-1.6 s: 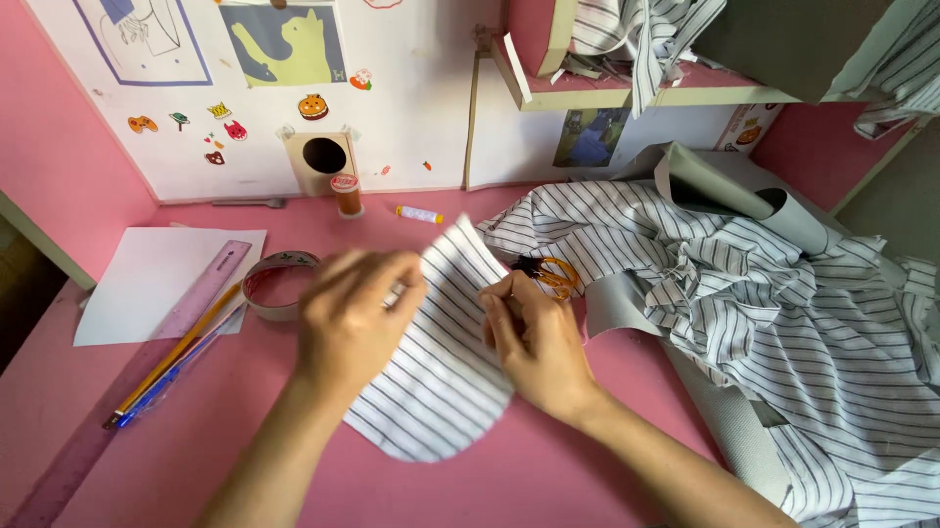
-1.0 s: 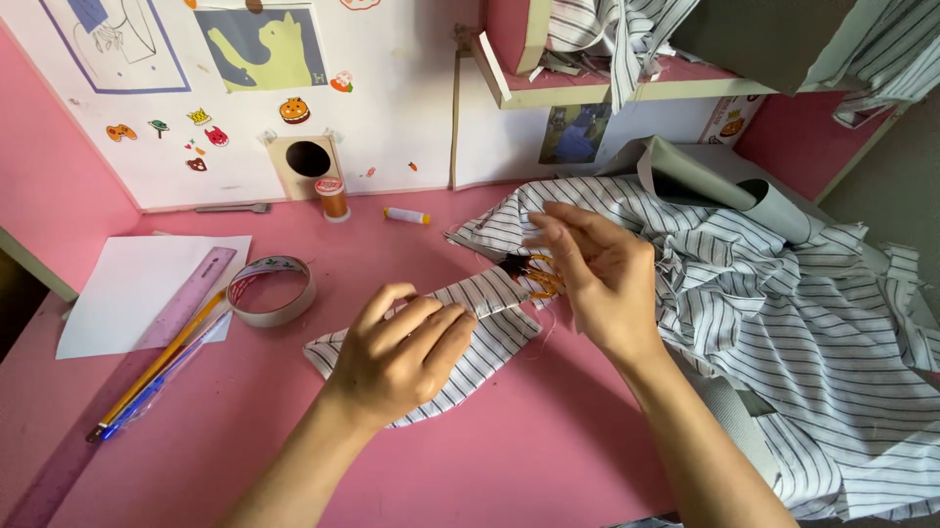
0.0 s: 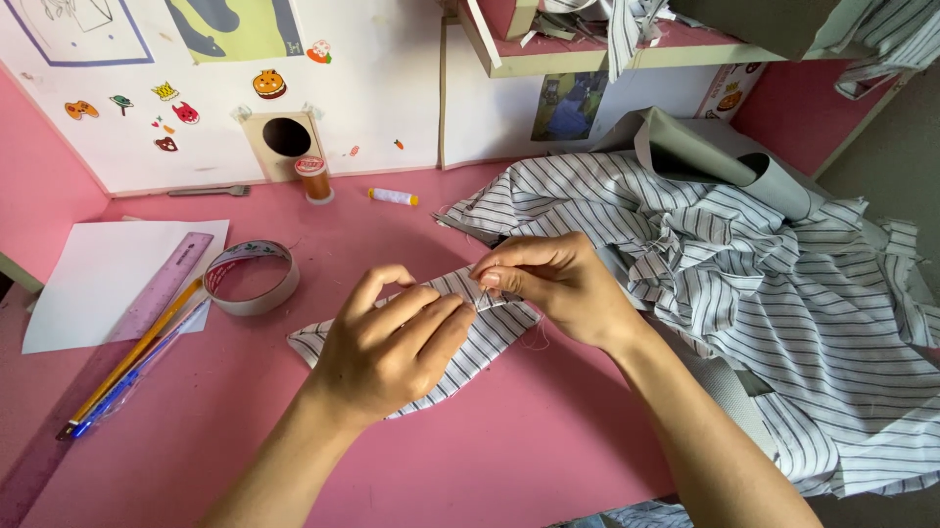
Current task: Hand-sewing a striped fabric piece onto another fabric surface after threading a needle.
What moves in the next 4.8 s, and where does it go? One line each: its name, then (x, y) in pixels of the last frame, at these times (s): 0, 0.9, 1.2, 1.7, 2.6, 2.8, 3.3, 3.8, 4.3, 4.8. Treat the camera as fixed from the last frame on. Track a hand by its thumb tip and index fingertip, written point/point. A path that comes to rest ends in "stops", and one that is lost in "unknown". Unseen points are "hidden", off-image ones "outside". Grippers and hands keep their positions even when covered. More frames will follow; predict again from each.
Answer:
rounded striped fabric piece: (445, 340) (441, 340) (440, 340) (440, 342) (440, 347) (430, 368) (437, 396) (389, 329) (426, 394) (425, 408)
sewing needle with white thread: (485, 289) (482, 294) (481, 294) (474, 296) (477, 295) (484, 255) (548, 217) (510, 269) (522, 214) (433, 284)
left hand: (457, 304)/(467, 311) (455, 303)/(465, 313) (455, 302)/(465, 312) (463, 307)/(467, 317) (464, 301)/(465, 307) (438, 281)/(439, 280) (417, 277)/(425, 272) (317, 234)/(319, 227) (402, 270)/(405, 258) (423, 307)/(424, 301)
right hand: (484, 278)/(474, 275) (482, 280)/(473, 282) (482, 284)/(474, 285) (475, 296)/(468, 291) (477, 295)/(480, 302) (507, 254)/(497, 237) (543, 202)/(551, 192) (517, 247)/(510, 285) (520, 221)/(519, 203) (442, 283)/(439, 301)

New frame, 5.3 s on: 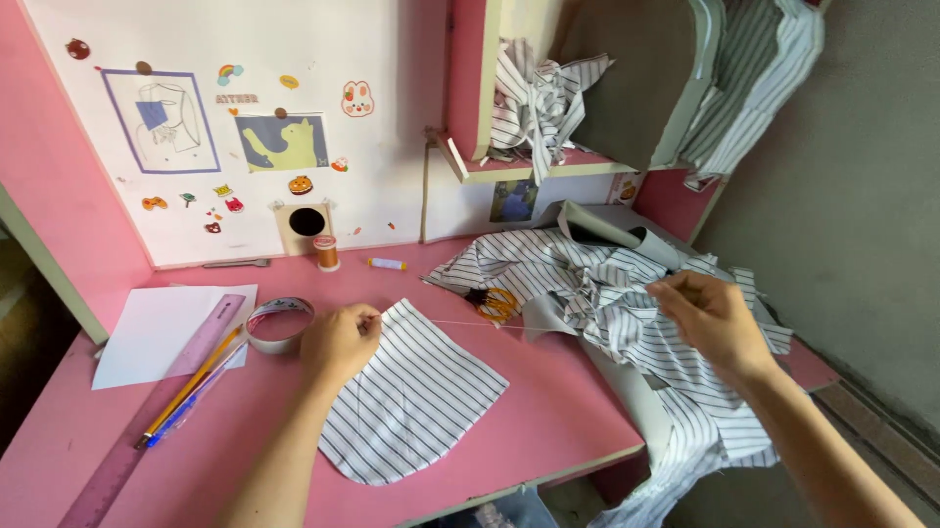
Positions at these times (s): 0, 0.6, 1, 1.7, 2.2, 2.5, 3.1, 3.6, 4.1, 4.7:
rounded striped fabric piece: (404, 396) (414, 425) (420, 442) (411, 431) (412, 434) (411, 435) (422, 439) (418, 436) (415, 447) (418, 415)
sewing needle with white thread: (651, 289) (812, 337) (662, 291) hidden hidden hidden hidden (554, 279) (770, 223) (438, 316)
left hand: (377, 321)/(378, 321) (394, 336)/(397, 342) (449, 376)/(463, 337) (411, 319)/(413, 331) (415, 335)/(413, 346) (401, 329)/(390, 351) (376, 359)/(373, 367) (367, 336)/(365, 301) (427, 376)/(416, 357) (413, 342)/(408, 352)
right hand: (656, 288)/(653, 297) (821, 336)/(812, 342) (665, 300)/(670, 259) (444, 351)/(466, 284) (446, 352)/(469, 288) (445, 351)/(469, 288) (445, 351)/(475, 290) (545, 281)/(551, 260) (778, 222)/(771, 225) (435, 315)/(435, 323)

